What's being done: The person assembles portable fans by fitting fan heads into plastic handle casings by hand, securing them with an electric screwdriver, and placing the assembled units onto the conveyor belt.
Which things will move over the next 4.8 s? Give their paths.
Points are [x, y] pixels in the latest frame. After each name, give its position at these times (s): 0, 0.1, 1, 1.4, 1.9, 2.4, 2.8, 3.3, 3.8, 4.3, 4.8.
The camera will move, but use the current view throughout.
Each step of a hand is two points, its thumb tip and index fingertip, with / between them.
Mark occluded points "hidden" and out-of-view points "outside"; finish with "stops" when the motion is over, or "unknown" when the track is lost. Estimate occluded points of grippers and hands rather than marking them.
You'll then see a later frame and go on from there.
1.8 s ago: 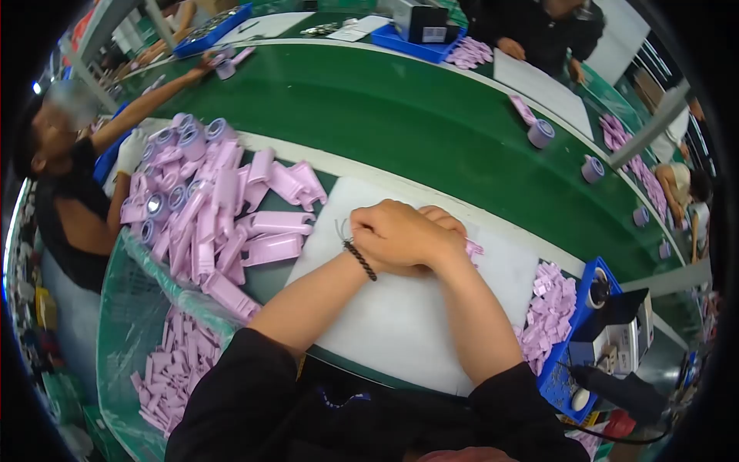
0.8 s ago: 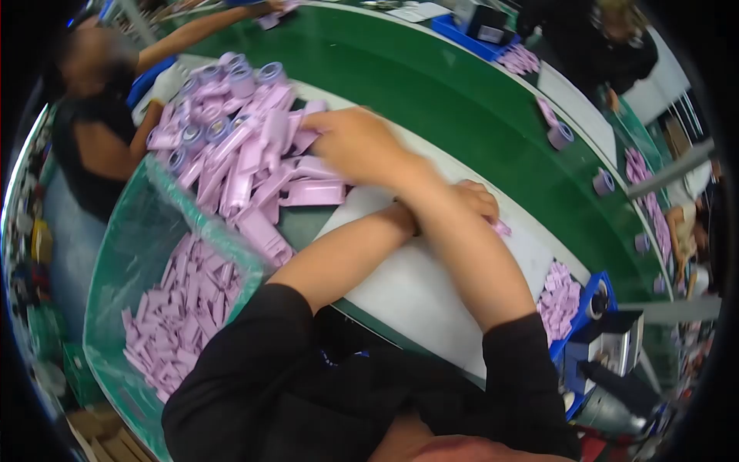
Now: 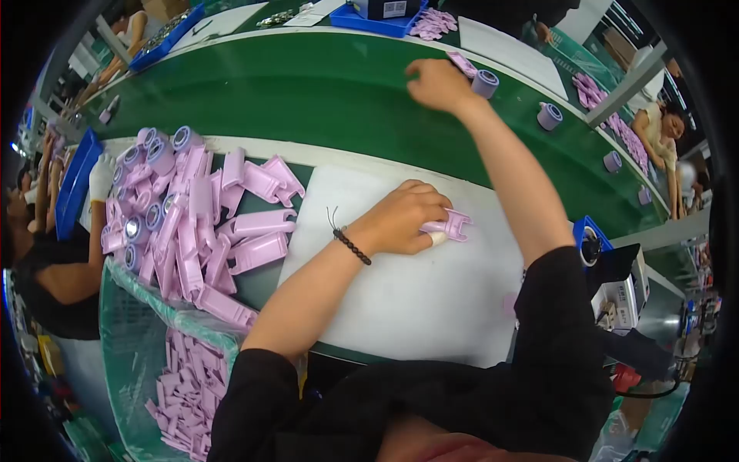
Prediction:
pink handle casing: [447, 226] [447, 226] [448, 218] [438, 221] [456, 230] [457, 213] [456, 210] [439, 254] [436, 253] [433, 254] hidden
purple fan head: [550, 115] [550, 115] [498, 116] [494, 206] [506, 208] [495, 207] [503, 212] [492, 209] [486, 212] [479, 213] [494, 228]
left hand: [435, 233]/[444, 222] [435, 234]/[447, 222] [429, 212]/[453, 189] [428, 213]/[456, 199] [441, 232]/[462, 219] [450, 218]/[452, 212] [448, 214]/[445, 205] [446, 226]/[453, 219] [439, 220]/[434, 216] [434, 231]/[425, 225] [452, 234]/[443, 230]
right hand: [420, 86]/[413, 76] [463, 72]/[463, 58] [496, 115]/[498, 108] [486, 218]/[505, 187] [474, 224]/[512, 188] [467, 217]/[505, 185] [476, 215]/[516, 187] [471, 225]/[509, 184] [465, 227]/[505, 184] [458, 227]/[497, 185] [478, 228]/[522, 210]

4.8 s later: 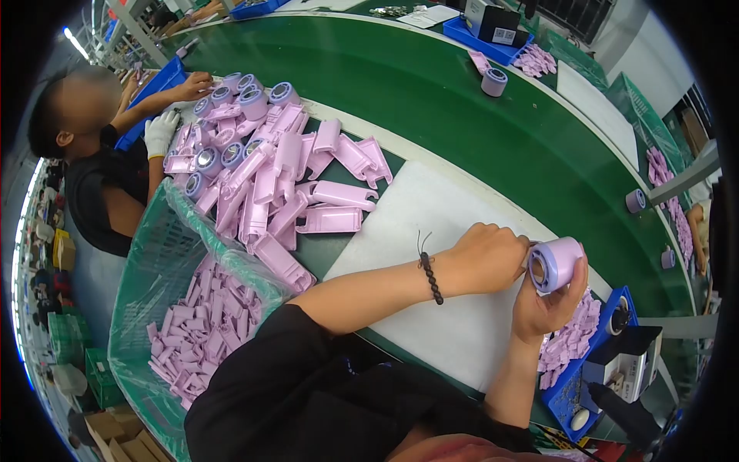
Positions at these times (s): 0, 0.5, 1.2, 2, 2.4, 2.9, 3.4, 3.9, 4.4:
pink handle casing: hidden hidden [500, 271] [499, 268] [500, 269] [502, 268] [495, 270] [488, 287] [491, 274]
purple fan head: [554, 264] [552, 264] [549, 244] [543, 243] [543, 246] [544, 245] [543, 243] [530, 239] [522, 220]
small pink cover piece: hidden hidden hidden [586, 294] [572, 302] [526, 315] [513, 253] hidden hidden
left hand: [515, 261]/[508, 255] [511, 262]/[503, 255] [497, 257]/[519, 252] [500, 254]/[516, 247] [495, 252]/[516, 246] [497, 256]/[525, 237] [494, 259]/[523, 232] [510, 257]/[527, 223] [514, 243]/[523, 213]
right hand: [539, 261]/[582, 256] [532, 267]/[576, 257] [526, 255]/[553, 234] [590, 303]/[597, 291] [568, 306]/[571, 304] [531, 318]/[536, 301] [528, 268]/[525, 251] [519, 278]/[526, 249] [597, 456]/[613, 461]

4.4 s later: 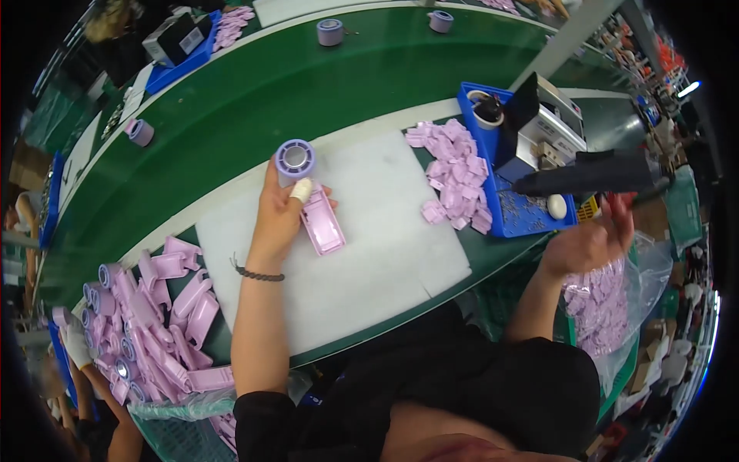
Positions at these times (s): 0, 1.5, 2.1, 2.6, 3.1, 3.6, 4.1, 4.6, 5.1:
pink handle casing: [321, 222] [336, 218] [331, 225] [347, 232] stops
purple fan head: [294, 161] [303, 157] [309, 160] [330, 164] stops
black electric screwdriver: [589, 176] hidden [622, 178] [618, 133] [633, 189] [633, 158] [624, 157] [614, 138] [580, 137]
left hand: [307, 183]/[292, 153] [306, 194]/[286, 148] [320, 188]/[308, 156] [337, 195]/[314, 154] [337, 195]/[317, 155] [333, 194]/[316, 154] [336, 195]/[321, 156] [333, 198]/[319, 156] [322, 200]/[313, 153]
right hand: [603, 232]/[627, 218] [570, 145]/[524, 141] [643, 178]/[624, 141] [607, 132]/[610, 124] [639, 183]/[635, 151] [622, 132]/[626, 116] [634, 158]/[621, 133] [612, 128]/[600, 123] [599, 115]/[584, 103]

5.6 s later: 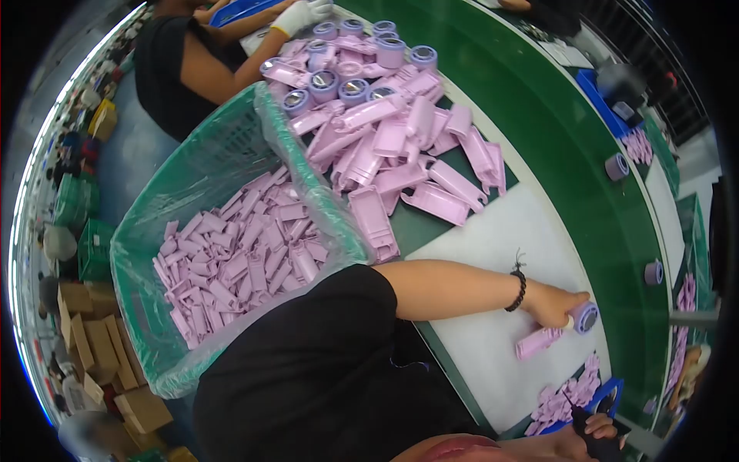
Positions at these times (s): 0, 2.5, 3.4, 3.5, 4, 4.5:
pink handle casing: [538, 342] [531, 356] [552, 341] [551, 341] [548, 338] [576, 345]
purple fan head: [583, 316] [578, 340] [595, 323] [594, 324] [591, 322] [620, 325]
black electric screwdriver: [597, 437] hidden [613, 388] [611, 386] [610, 373] [633, 410]
left hand: [563, 321]/[582, 295] [562, 324]/[577, 319] [558, 321]/[586, 317] [558, 320]/[586, 319] [555, 319]/[584, 315] [567, 317]/[585, 305]
right hand: outside/[599, 441] [597, 456]/[596, 440] [598, 437]/[641, 373] [598, 435]/[641, 370] [598, 417]/[631, 344] [627, 434]/[651, 389]

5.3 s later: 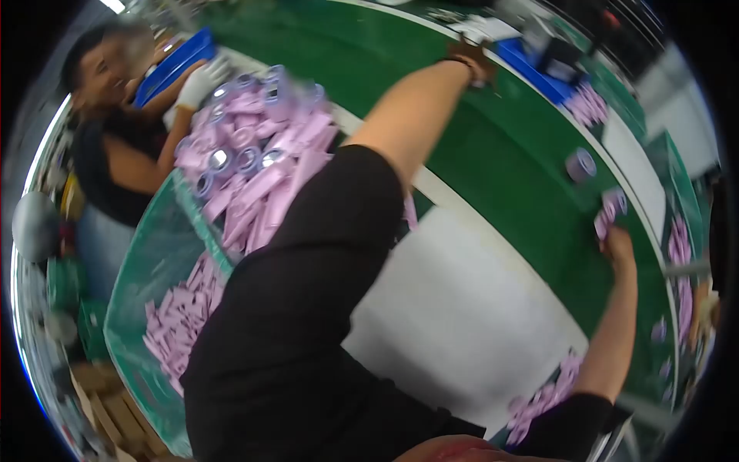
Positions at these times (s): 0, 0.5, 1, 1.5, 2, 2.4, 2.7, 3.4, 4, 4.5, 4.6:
pink handle casing: [604, 222] [559, 204] stops
purple fan head: [615, 202] [571, 162] stops
purple fan head: [482, 76] [493, 129] [500, 201] [498, 286] stops
purple fan head: [580, 165] [571, 156] [559, 145] [525, 378] [516, 374] [520, 370] [522, 369] [521, 369] [514, 377] [527, 391] [529, 394]
pink handle casing: hidden hidden hidden hidden hidden [260, 236] [258, 237] [249, 253] [462, 355] [463, 370] [466, 366]
left hand: [496, 70]/[484, 43] [502, 112]/[508, 106] [485, 305]/[508, 311] [424, 267]/[455, 263] [268, 233]/[280, 216] [251, 236]/[251, 206] [243, 234]/[242, 204] [242, 248]/[237, 213] [436, 365]/[453, 367] [464, 355]/[480, 345] [454, 362]/[468, 346]
right hand: [606, 222]/[600, 237] [551, 144]/[560, 129] [560, 166]/[566, 139] [507, 388]/[534, 359] [496, 369]/[533, 354] [496, 372]/[531, 359] [499, 369]/[529, 357] [499, 373]/[529, 357] [493, 377]/[526, 360] [507, 389]/[551, 378] [508, 394]/[554, 383]

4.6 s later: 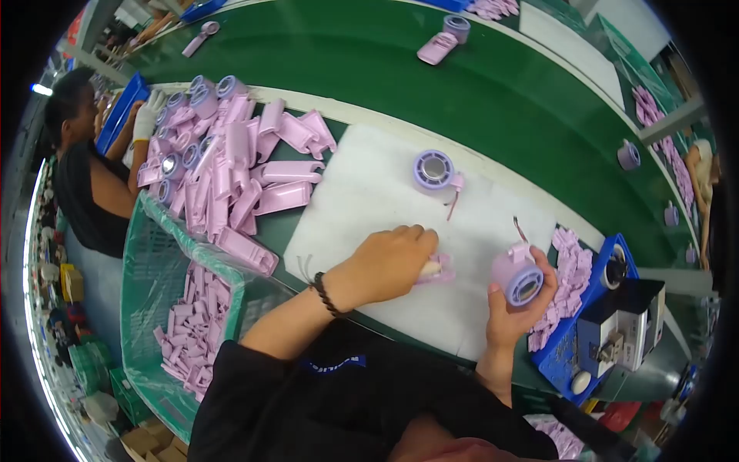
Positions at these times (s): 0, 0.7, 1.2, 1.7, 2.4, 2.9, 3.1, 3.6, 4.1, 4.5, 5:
purple fan head: [518, 278] [530, 273] [524, 244] [511, 259] [530, 257] [521, 240] [522, 243] [520, 243] [495, 229] [496, 218] [496, 226]
pink handle casing: [436, 268] [465, 264] [462, 248] [466, 268] [481, 274] [470, 269] [473, 271] [468, 271] [453, 287] [458, 278] [459, 279]
small pink cover piece: hidden hidden hidden hidden hidden [562, 243] [564, 234] [488, 254] [475, 266] [475, 257] [477, 260]
left hand: [419, 265]/[427, 243] [458, 270]/[478, 260] [460, 260]/[473, 240] [459, 248]/[479, 238] [478, 245]/[493, 231] [467, 256]/[489, 241] [465, 258]/[492, 237] [462, 264]/[495, 228] [477, 255]/[495, 219] [480, 243]/[493, 203] [476, 252]/[491, 206]
right hand: [492, 284]/[542, 255] [493, 279]/[545, 241] [488, 257]/[541, 224] [495, 266]/[543, 246] [507, 274]/[554, 248] [567, 258]/[576, 238] [566, 247]/[571, 229] [499, 271]/[499, 248] [500, 270]/[497, 238] [568, 241]/[570, 224] [590, 416]/[609, 420]

